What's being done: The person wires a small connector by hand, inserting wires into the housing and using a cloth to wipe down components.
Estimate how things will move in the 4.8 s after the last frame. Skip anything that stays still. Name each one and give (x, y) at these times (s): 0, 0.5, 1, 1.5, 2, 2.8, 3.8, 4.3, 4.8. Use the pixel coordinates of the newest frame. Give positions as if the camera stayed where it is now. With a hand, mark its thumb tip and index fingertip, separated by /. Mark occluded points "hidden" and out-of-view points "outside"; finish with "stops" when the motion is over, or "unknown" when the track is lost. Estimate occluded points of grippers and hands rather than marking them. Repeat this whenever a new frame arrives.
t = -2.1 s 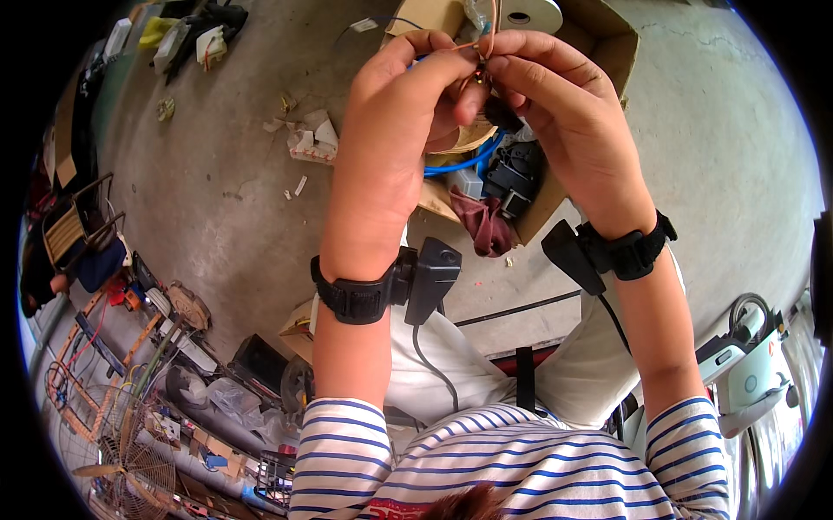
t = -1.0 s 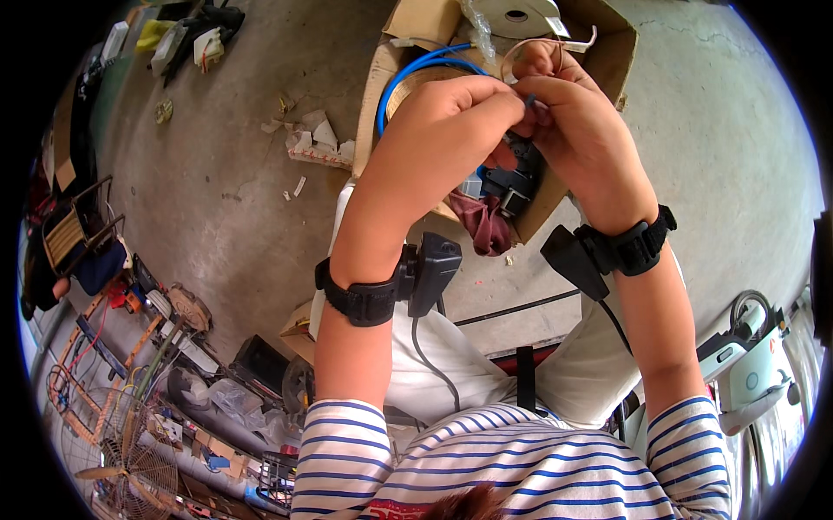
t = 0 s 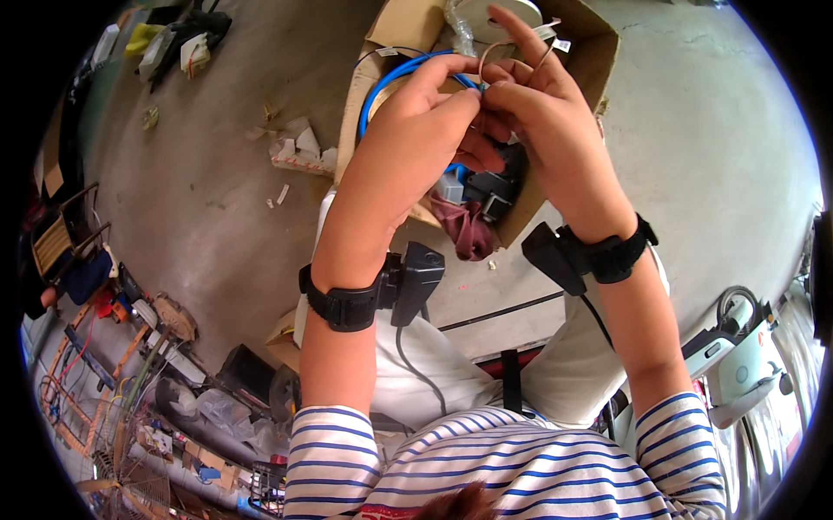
multicolored wire harness with black connector: (483, 88) (469, 75) (466, 67) (463, 66) (475, 72) (481, 82) (469, 90) (473, 101) (480, 103)
left hand: (481, 88)/(498, 81) (486, 85)/(488, 70) (434, 39)/(494, 61) (453, 42)/(462, 51) (443, 36)/(456, 59) (410, 34)/(389, 14) (461, 54)/(460, 53) (464, 56)/(458, 50) (459, 69)/(445, 55)
right hand: (487, 88)/(487, 22) (496, 59)/(476, 46) (517, 51)/(486, 38) (497, 50)/(475, 38) (529, 40)/(501, 30) (512, 47)/(493, 45) (489, 61)/(476, 64) (504, 53)/(474, 58) (495, 56)/(464, 42)

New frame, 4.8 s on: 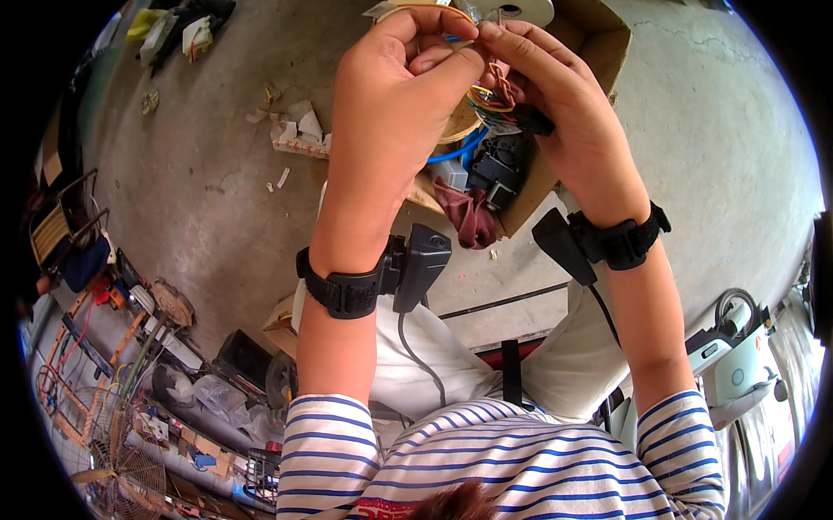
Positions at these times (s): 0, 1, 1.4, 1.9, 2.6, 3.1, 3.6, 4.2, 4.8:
multicolored wire harness with black connector: (492, 86) (489, 79) (490, 82) (477, 81) (481, 76) (486, 88) (490, 68) (516, 62) (500, 67)
left hand: (471, 51)/(457, 36) (472, 60)/(470, 58) (478, 76)/(464, 79) (462, 71)/(450, 75) (491, 89)/(474, 90) (475, 60)/(473, 83) (472, 42)/(474, 70) (485, 39)/(498, 63) (474, 43)/(489, 56)
right hand: (508, 40)/(477, 25) (516, 40)/(494, 45) (516, 45)/(499, 57) (518, 34)/(490, 30) (489, 52)/(470, 36) (502, 41)/(479, 35) (528, 18)/(501, 24) (560, 19)/(547, 15) (508, 34)/(511, 23)

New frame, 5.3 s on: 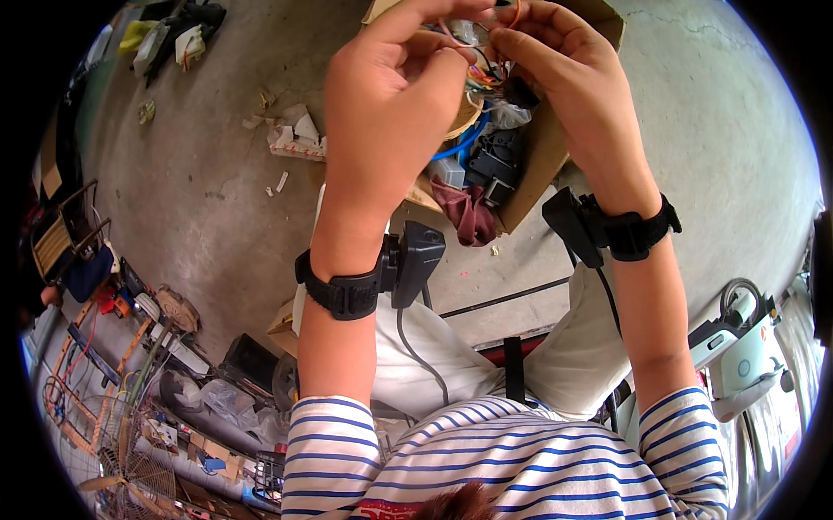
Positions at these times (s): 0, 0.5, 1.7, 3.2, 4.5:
multicolored wire harness with black connector: (487, 68) (474, 81) (490, 80) (469, 72) (477, 66)
left hand: (459, 43)/(474, 1) (450, 26)/outside (475, 52)/(478, 56) (425, 17)/(461, 46) (415, 11)/(428, 27)
right hand: (503, 25)/(503, 20) (478, 40)/(476, 31) (499, 24)/(475, 19) (514, 15)/(530, 16) (511, 16)/(509, 12)

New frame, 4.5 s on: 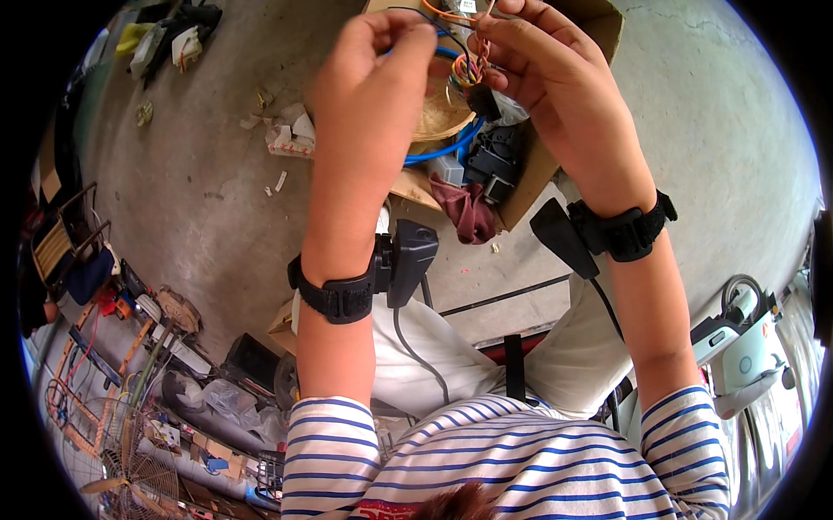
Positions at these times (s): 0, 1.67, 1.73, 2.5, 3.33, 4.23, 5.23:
multicolored wire harness with black connector: (472, 62) (459, 73) (460, 73) (441, 70) (468, 74) (444, 73) (446, 69)
left hand: (408, 7)/(422, 24) (456, 50)/outside (456, 47)/outside (433, 15)/(438, 6) (451, 11)/(456, 17) (417, 6)/(439, 36) (369, 16)/(393, 17)
right hand: (506, 11)/(505, 7) (462, 55)/(452, 58) (463, 54)/(453, 57) (486, 27)/(468, 15) (485, 20)/(469, 19) (500, 11)/(474, 27) (506, 13)/(470, 13)

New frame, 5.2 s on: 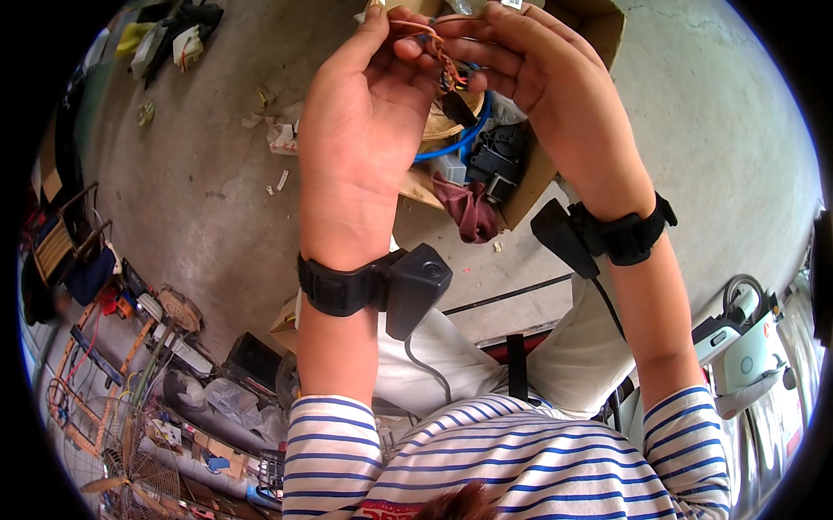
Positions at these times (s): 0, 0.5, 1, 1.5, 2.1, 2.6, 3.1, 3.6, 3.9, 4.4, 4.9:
multicolored wire harness with black connector: (449, 68) (464, 79) (481, 69) (463, 76) (464, 73) (470, 68) (491, 68) (469, 62) (475, 76) (480, 82) (480, 59)
left hand: (371, 15)/(396, 16) (400, 15)/(417, 4) (408, 29)/(431, 17) (448, 22)/outside (443, 26)/(429, 12) (462, 24)/(453, 28) (492, 37)/(482, 36) (458, 29)/(447, 25) (458, 43)/(458, 32) (429, 3)/(459, 29) outside/(463, 13)
right hand: (509, 12)/(473, 12) (458, 39)/(465, 25) (493, 20)/(505, 19) (475, 34)/(477, 24) (479, 29)/(459, 35) (492, 23)/(468, 33) (499, 15)/(487, 24) (497, 11)/(484, 7) (482, 29)/(458, 25) (510, 11)/outside (519, 3)/(498, 7)

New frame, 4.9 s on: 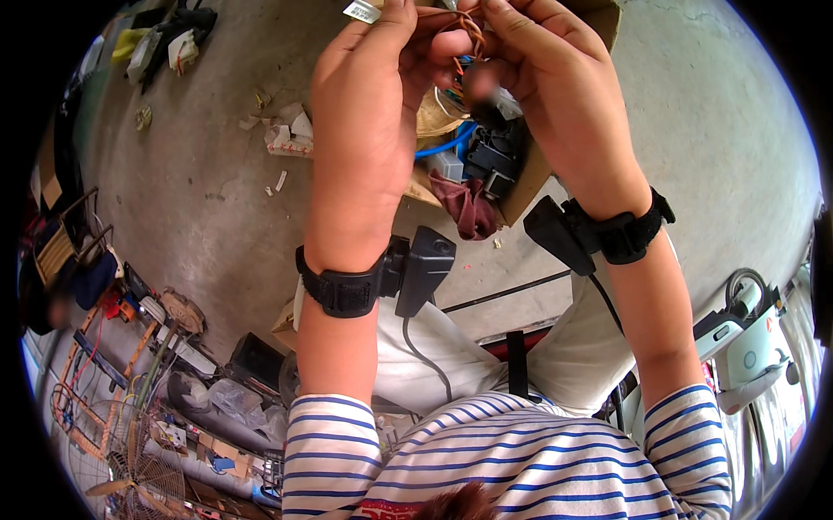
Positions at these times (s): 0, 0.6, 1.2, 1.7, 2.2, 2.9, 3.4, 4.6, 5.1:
multicolored wire harness with black connector: (466, 55) (477, 57) (469, 59) (467, 66) (463, 69) (468, 86) (461, 94) (465, 86) (465, 82)
left hand: outside/(448, 9) outside/(441, 9) (448, 35)/(445, 18) (446, 16)/outside (428, 19)/outside (411, 26)/outside (423, 34)/outside (423, 33)/outside (430, 24)/outside
right hand: outside/(483, 1) (485, 8)/(498, 3) (475, 26)/(464, 16) (477, 19)/(463, 7) (462, 25)/(456, 12) (457, 44)/(447, 39) (456, 38)/(442, 35) (465, 40)/(462, 38) (460, 36)/(458, 31)

